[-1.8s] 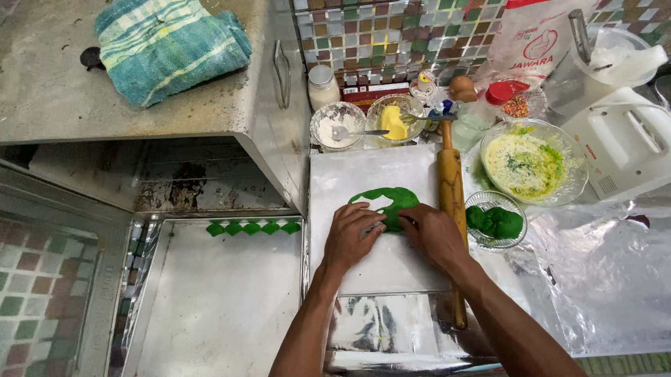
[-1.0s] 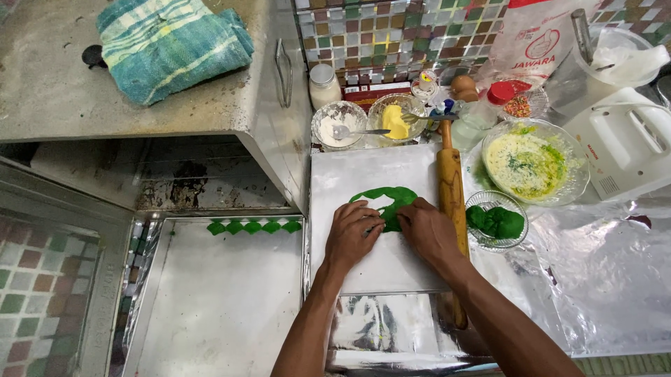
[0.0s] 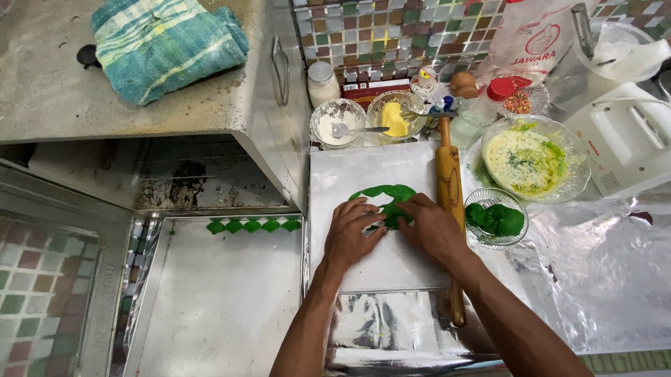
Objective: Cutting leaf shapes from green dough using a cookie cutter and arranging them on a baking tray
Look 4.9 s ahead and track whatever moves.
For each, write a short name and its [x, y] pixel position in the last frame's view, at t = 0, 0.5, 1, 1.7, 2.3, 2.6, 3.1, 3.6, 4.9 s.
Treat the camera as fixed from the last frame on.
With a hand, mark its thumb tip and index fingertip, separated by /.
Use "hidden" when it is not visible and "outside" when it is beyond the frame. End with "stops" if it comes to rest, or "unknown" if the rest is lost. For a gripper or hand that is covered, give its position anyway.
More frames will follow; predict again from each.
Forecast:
left hand: [384, 228]/[384, 218] [384, 228]/[385, 220] [383, 226]/[384, 223] [383, 226]/[384, 225] [386, 225]/[387, 223] [372, 214]/[378, 208] [369, 215]/[376, 208] [380, 224]/[377, 220] [369, 224]/[373, 220]
right hand: [401, 220]/[395, 210] [397, 226]/[392, 217] [393, 226]/[394, 224] [404, 213]/[402, 224] [399, 209]/[394, 225] [401, 211]/[395, 224] [395, 228]/[392, 216] [408, 218]/[404, 203] [387, 225]/[394, 225]

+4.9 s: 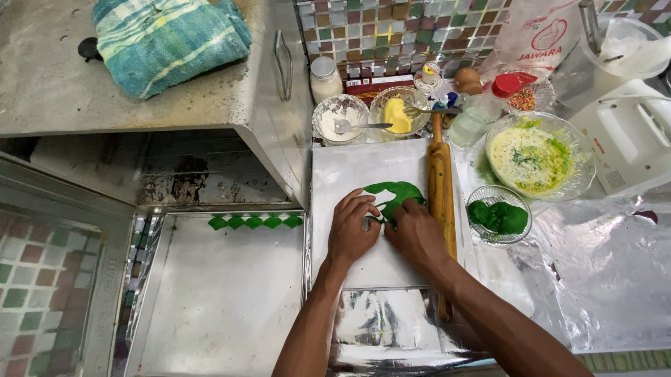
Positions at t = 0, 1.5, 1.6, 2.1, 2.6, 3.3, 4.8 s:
green leaf-shaped dough piece: hidden [388, 210] [389, 212] [386, 211] [382, 209] [363, 199] [199, 222]
left hand: [372, 221]/[375, 217] [382, 214]/[384, 214] [383, 214]/[383, 214] [381, 214]/[381, 210] [371, 209]/[374, 197] [358, 205]/[359, 196] [182, 225]/[188, 222]
right hand: [390, 222]/[397, 222] [389, 222]/[389, 201] [391, 216]/[388, 206] [395, 211]/[393, 206] [396, 210]/[390, 203] [380, 229]/[381, 232] [380, 235]/[377, 222]

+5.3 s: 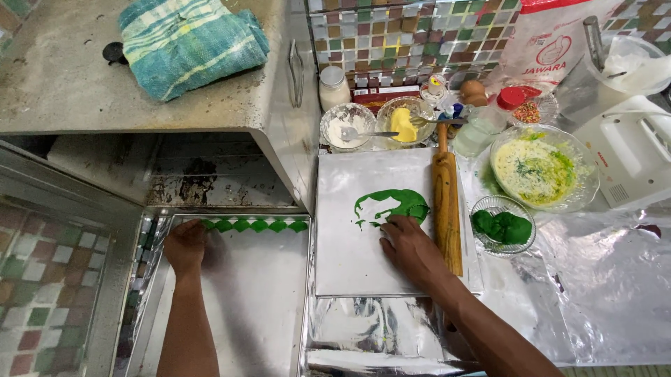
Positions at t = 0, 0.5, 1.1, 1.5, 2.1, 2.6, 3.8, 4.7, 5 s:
left hand: [203, 226]/[199, 222] [180, 225]/[188, 219] [214, 232]/[207, 224] [232, 239]/[217, 231] [307, 235]/[310, 229] [388, 220]/[388, 210] [386, 222]/[388, 214] [386, 225]/[392, 214] [391, 218]/[391, 214]
right hand: [385, 240]/[382, 228] [384, 241]/[382, 229] [384, 242]/[382, 230] [386, 241]/[381, 229] [412, 233]/[408, 219] [425, 217]/[413, 203] [404, 219]/[396, 207] [408, 218]/[405, 212] [405, 218]/[410, 211]

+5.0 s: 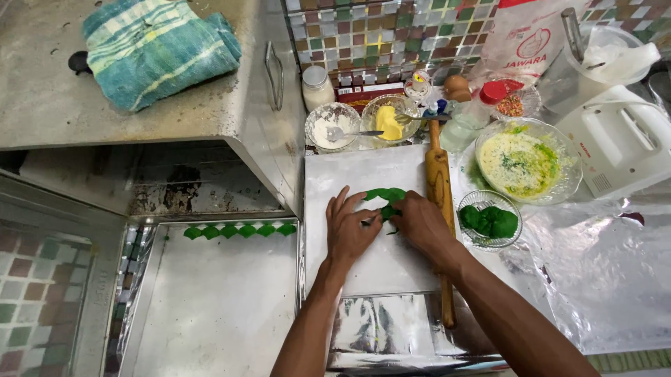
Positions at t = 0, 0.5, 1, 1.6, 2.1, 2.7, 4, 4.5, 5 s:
left hand: [379, 217]/[379, 213] [381, 212]/[347, 177] [380, 212]/[339, 176] [383, 207]/[338, 172] [383, 210]/[338, 171] [385, 209]/[338, 173] [379, 212]/[381, 204] [381, 208]/[381, 208] [383, 220]/[378, 209]
right hand: [393, 216]/[398, 209] [395, 217]/[392, 210] [389, 220]/[386, 210] [385, 213]/[387, 214] [389, 218]/[385, 215] [388, 218]/[390, 209] [409, 211]/[404, 195] [406, 211]/[396, 200] [402, 216]/[390, 209]

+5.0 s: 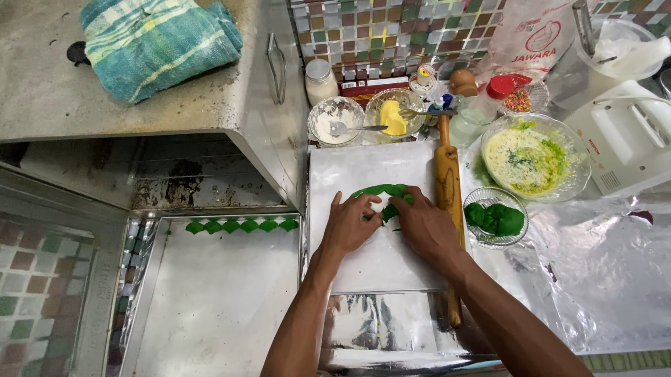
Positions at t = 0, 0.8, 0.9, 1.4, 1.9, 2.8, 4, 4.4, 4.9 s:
green leaf-shaped dough piece: hidden hidden hidden hidden [383, 203] [357, 208] [175, 225] stops
left hand: [386, 216]/[381, 205] [386, 224]/[383, 220] [388, 227]/[382, 224] [386, 209]/[384, 208] [386, 202]/[386, 195] [353, 206]/[354, 201] [167, 223]/[167, 218] [170, 223]/[165, 221] [164, 226]/[168, 229]
right hand: [405, 212]/[393, 205] [396, 211]/[389, 207] [397, 212]/[385, 205] [391, 208]/[383, 202] [390, 207]/[385, 198] [383, 228]/[383, 223] stops

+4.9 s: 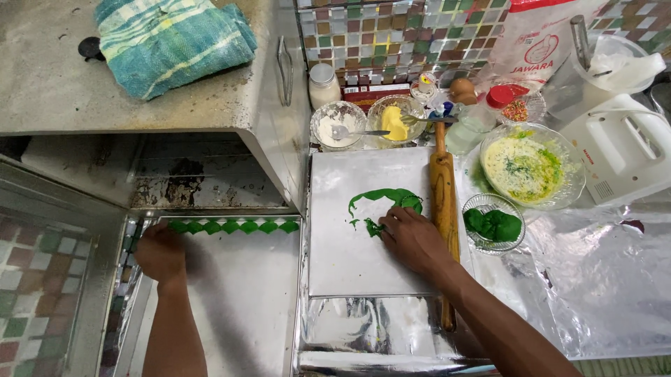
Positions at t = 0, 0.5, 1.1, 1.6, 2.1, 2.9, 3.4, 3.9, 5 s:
left hand: [162, 226]/[166, 229] [153, 234]/[157, 242] [134, 245]/[133, 232] [173, 246]/[168, 232] [308, 242]/[319, 234] [370, 201]/[369, 191] stops
right hand: [385, 234]/[382, 223] [385, 233]/[382, 223] [384, 233]/[382, 222] [384, 234]/[382, 224] [387, 232]/[384, 227] [411, 205]/[408, 197] [402, 205]/[404, 195] [408, 204]/[406, 194] [409, 199]/[403, 186]

